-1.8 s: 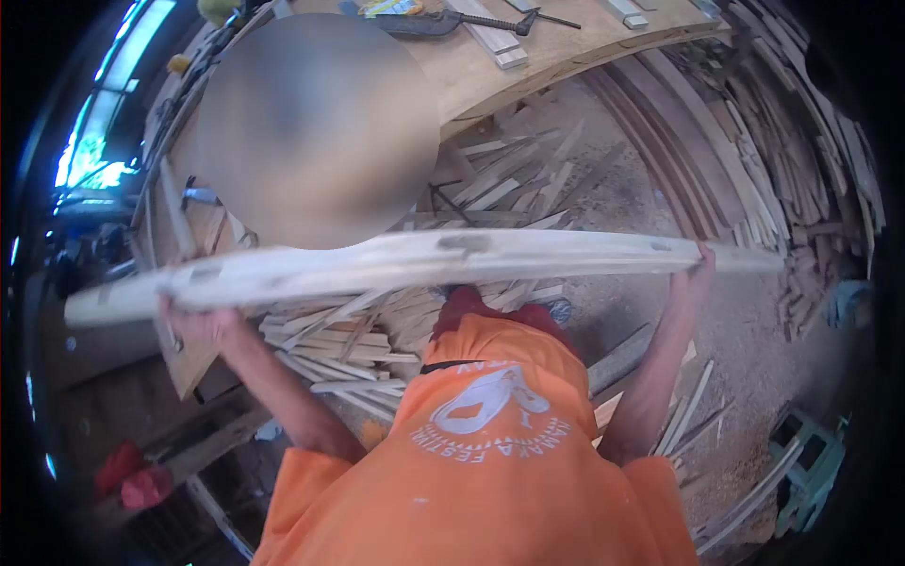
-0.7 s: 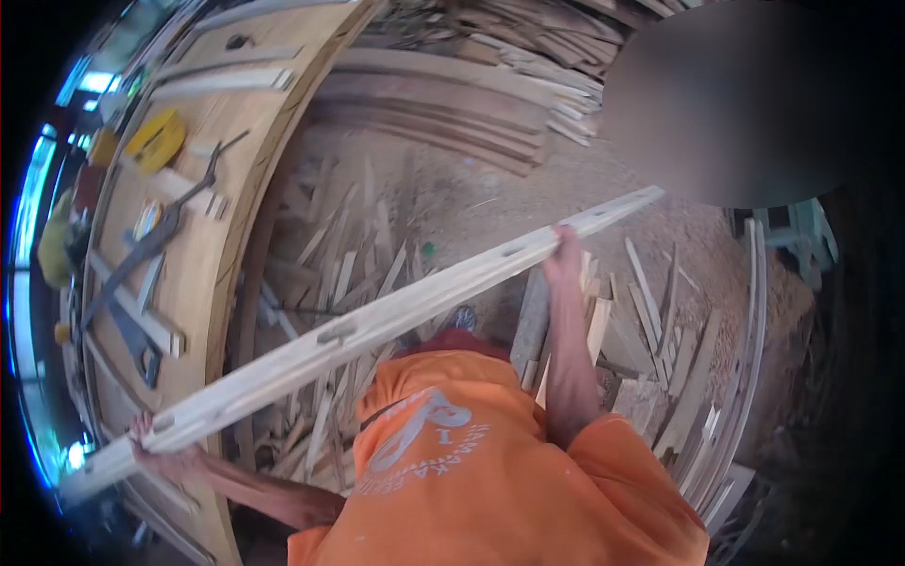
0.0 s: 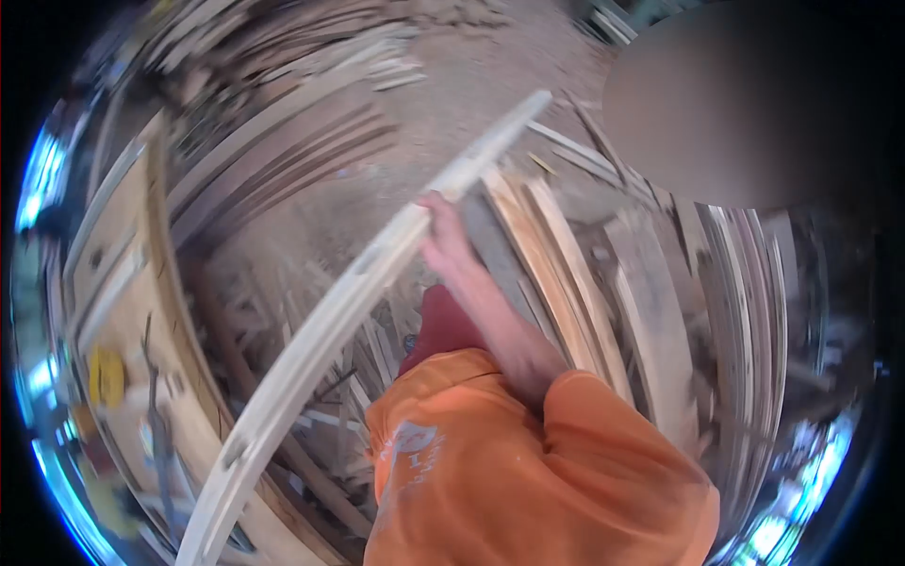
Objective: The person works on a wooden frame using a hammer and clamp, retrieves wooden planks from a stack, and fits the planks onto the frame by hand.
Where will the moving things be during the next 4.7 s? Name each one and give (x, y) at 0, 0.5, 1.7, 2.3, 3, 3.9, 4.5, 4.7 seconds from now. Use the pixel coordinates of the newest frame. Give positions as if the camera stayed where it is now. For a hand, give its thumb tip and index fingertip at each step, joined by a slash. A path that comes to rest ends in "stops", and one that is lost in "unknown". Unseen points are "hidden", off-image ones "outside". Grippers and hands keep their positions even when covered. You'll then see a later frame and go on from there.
pale mortised wooden rail: (339, 311) (577, 237) (675, 363) (670, 369) (674, 359) (662, 331) stops
left hand: outside (143, 194)/(139, 184) (587, 165)/(587, 140) (651, 286)/(649, 280) (670, 294)/(660, 302) (720, 193)/(710, 190) (723, 203)/(712, 195) (717, 196)/(710, 193)
right hand: (420, 198)/(420, 192) (605, 226)/(581, 217) (682, 329)/(671, 330) (676, 407)/(665, 405) (612, 383)/(614, 382) (640, 289)/(657, 326) stops

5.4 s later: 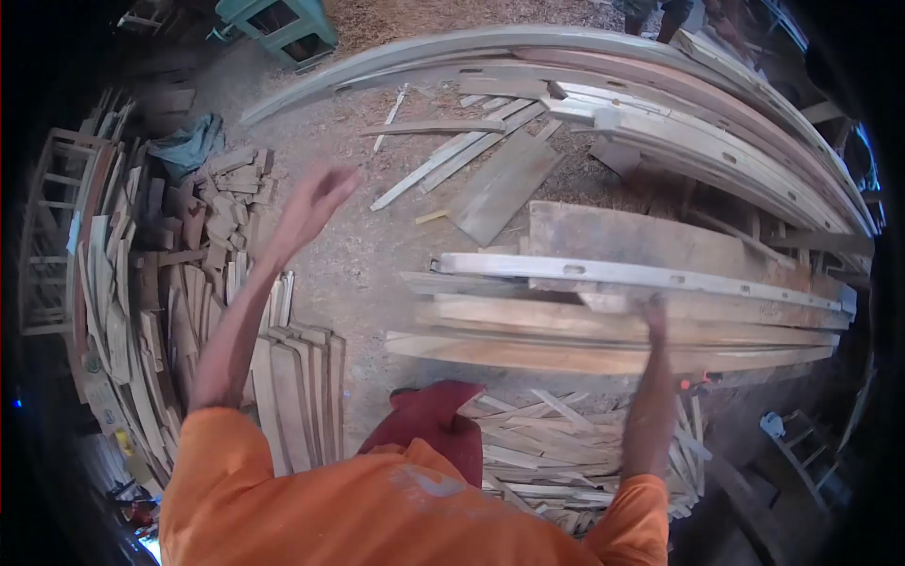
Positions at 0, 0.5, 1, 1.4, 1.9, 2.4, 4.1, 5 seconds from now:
pale mortised wooden rail: (707, 137) (707, 137) (707, 137) (707, 137) (707, 137) (757, 125) (749, 122) (768, 90)
long gray wooden plank: (488, 38) (488, 38) (488, 38) (488, 38) (508, 68) (571, 58) (558, 59) (558, 74)
left hand: (355, 181)/(350, 167) (263, 434)/(264, 435) (263, 310)/(263, 295) (404, 28)/(406, 0) (431, 41)/(433, 73) (428, 55)/(424, 68) (419, 49)/(415, 63) (425, 69)/(430, 78)
right hand: (631, 296)/(651, 291) (450, 471)/(454, 473) (353, 498)/(351, 500) (386, 301)/(407, 287) (542, 72)/(534, 76) (575, 85)/(573, 94) (578, 92)/(571, 87) (634, 7)/(632, 25)

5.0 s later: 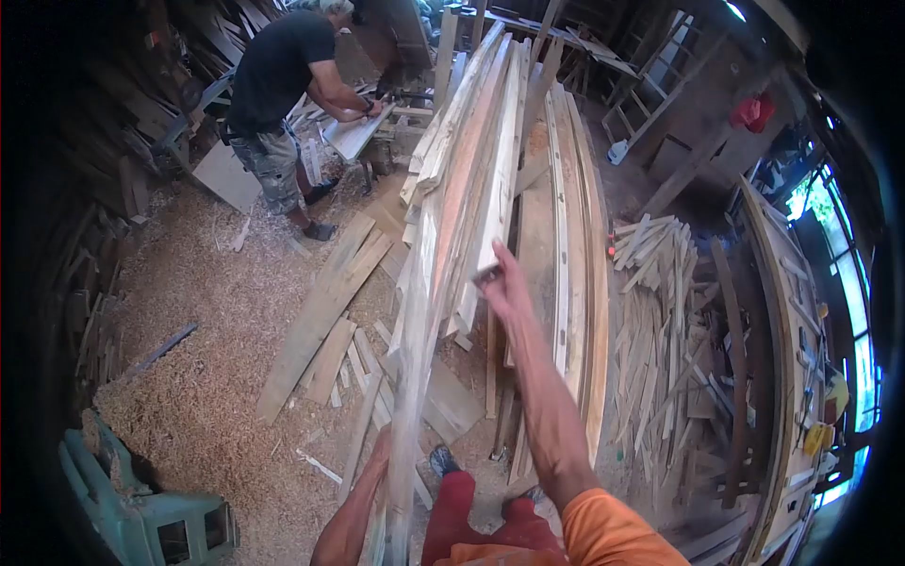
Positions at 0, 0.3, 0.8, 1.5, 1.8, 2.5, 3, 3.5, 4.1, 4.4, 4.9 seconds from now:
pale mortised wooden rail: (508, 149) (529, 129) (505, 171) (529, 167) (529, 177) (549, 230) (550, 281) (565, 308) (625, 355) (676, 411) (757, 458)
long gray wooden plank: (416, 311) (418, 305) (429, 335) stops
left hand: (407, 424)/(409, 422) (408, 427)/(412, 430) (504, 294)/(493, 305) (584, 299)/(576, 302) (564, 343)/(570, 334) (545, 433)/(558, 429) (587, 381)/(578, 383) (595, 417)/(589, 414) (637, 532)/(633, 526) outside outside
right hand: (497, 237)/(485, 243) (554, 217)/(536, 222) (502, 342)/(475, 345) (569, 348)/(544, 352) (580, 249)/(545, 262) (549, 410)/(550, 398) (560, 529)/(575, 510) (569, 542)/(584, 523) outside outside outside

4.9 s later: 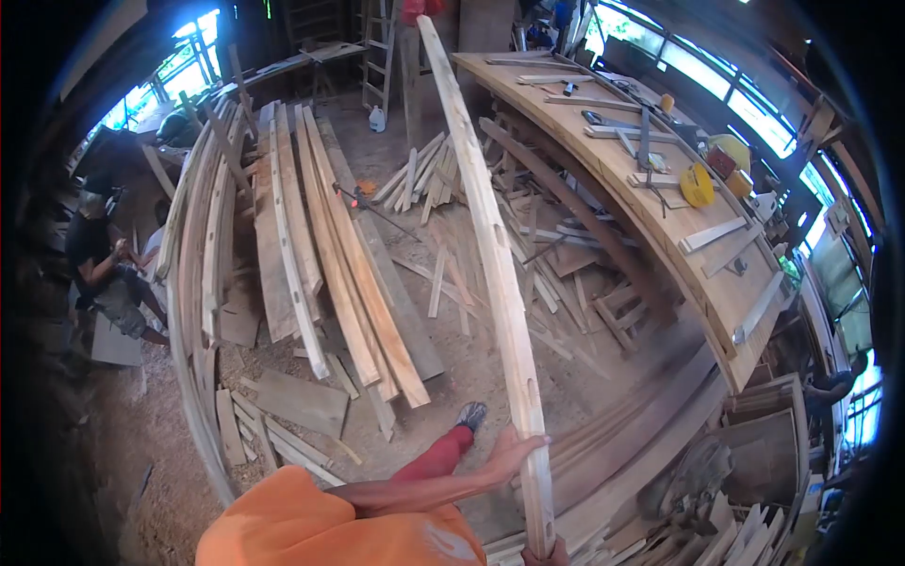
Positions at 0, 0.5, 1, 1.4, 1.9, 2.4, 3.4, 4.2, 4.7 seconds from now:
pale mortised wooden rail: (495, 248) (578, 178) (665, 204) (676, 227) (652, 185) (635, 181) (652, 188) (640, 175) (602, 133)
left hand: (544, 432)/(539, 432) (630, 269)/(623, 277) (679, 215)/(672, 229) (666, 199)/(674, 182) (638, 189)/(652, 180) (637, 185)/(647, 176) (621, 177)/(634, 171) (632, 172)/(640, 165) (622, 168)/(630, 160)
right hand: (523, 545)/(548, 532) (646, 379)/(659, 372) (728, 298)/(734, 286) (726, 305)/(733, 290) (726, 299)/(730, 282) (718, 280)/(723, 265) (709, 271)/(715, 256) (709, 266)/(714, 251) (616, 137)/(618, 127)

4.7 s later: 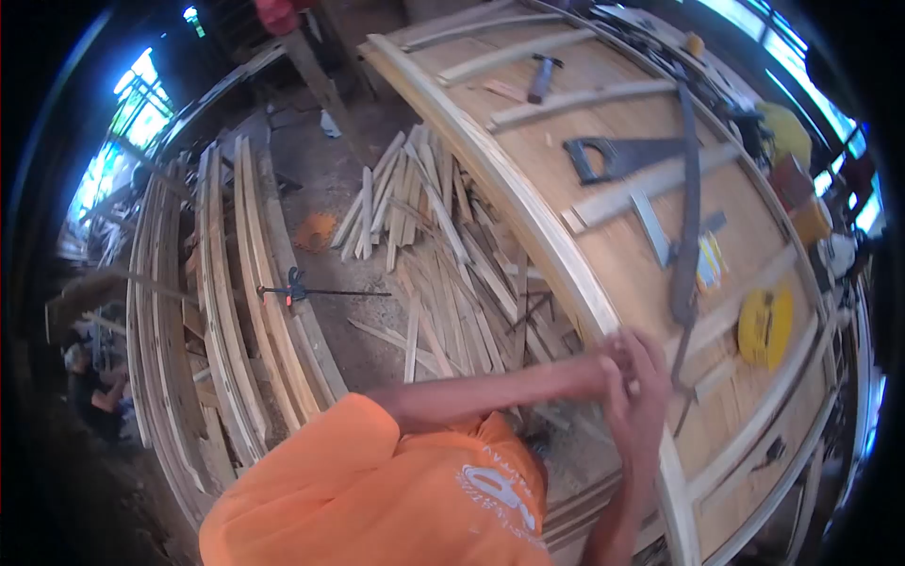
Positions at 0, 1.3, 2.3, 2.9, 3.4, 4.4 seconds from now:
pale mortised wooden rail: (594, 304) (509, 193) (432, 122) (413, 76) stops
short wooden slat with tenon: (481, 24) (481, 24) (481, 24) (481, 24) (468, 40) (466, 42)
short brownish wooden slat: (452, 17) (452, 17) (438, 14) (423, 17) stops
left hand: (621, 392)/(646, 372) (417, 34)/(417, 28) (417, 28)/(413, 21) (409, 45)/(387, 41) stops
right hand: (615, 372)/(633, 331) (507, 190)/(523, 156) (420, 57)/(437, 46) (425, 36)/(421, 23) (425, 41)/(426, 33) (422, 41)/(421, 33)

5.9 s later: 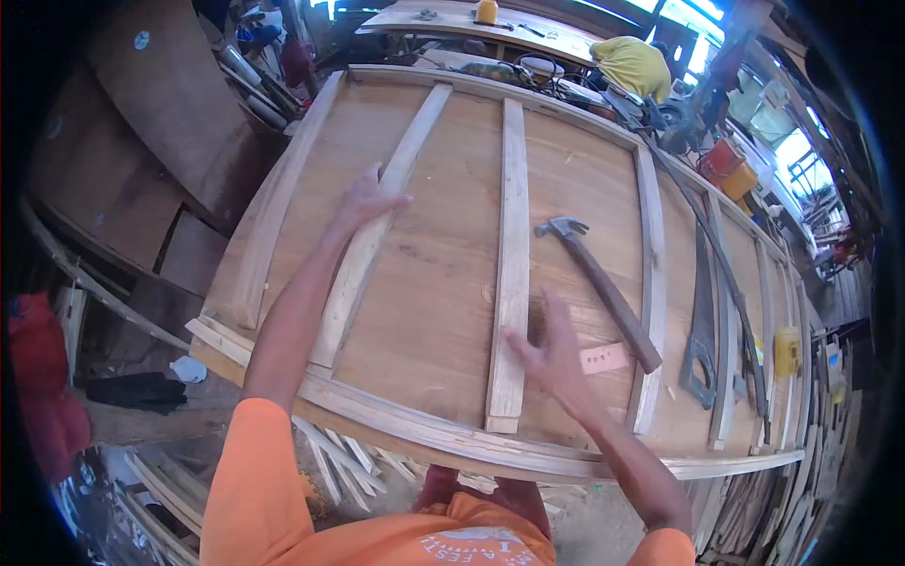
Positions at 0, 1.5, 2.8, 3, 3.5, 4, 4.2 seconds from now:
pale mortised wooden rail: (566, 461) (566, 461) (528, 457) (553, 459) (603, 464) stops
short wooden slat with tenon: (376, 215) (379, 208) (369, 265) stops
short wooden slat with tenon: (513, 248) (538, 265) (532, 297) (530, 300) (540, 267) (538, 282) (529, 313)
claw hammer: (601, 286) (601, 286) (601, 286) (601, 286) (608, 284) (694, 329) (682, 347)
left hand: (407, 194)/(377, 161) (408, 195)/(390, 168) (469, 470)/(479, 412) (501, 466)/(490, 389) (554, 354)/(520, 300) (557, 352)/(529, 312) (559, 348)/(530, 312)
right hand: (504, 332)/(548, 285) (519, 328)/(556, 279) (518, 305)/(543, 273) (524, 299)/(550, 272) (610, 299)/(619, 286) (685, 323)/(690, 325) (682, 309)/(694, 305)

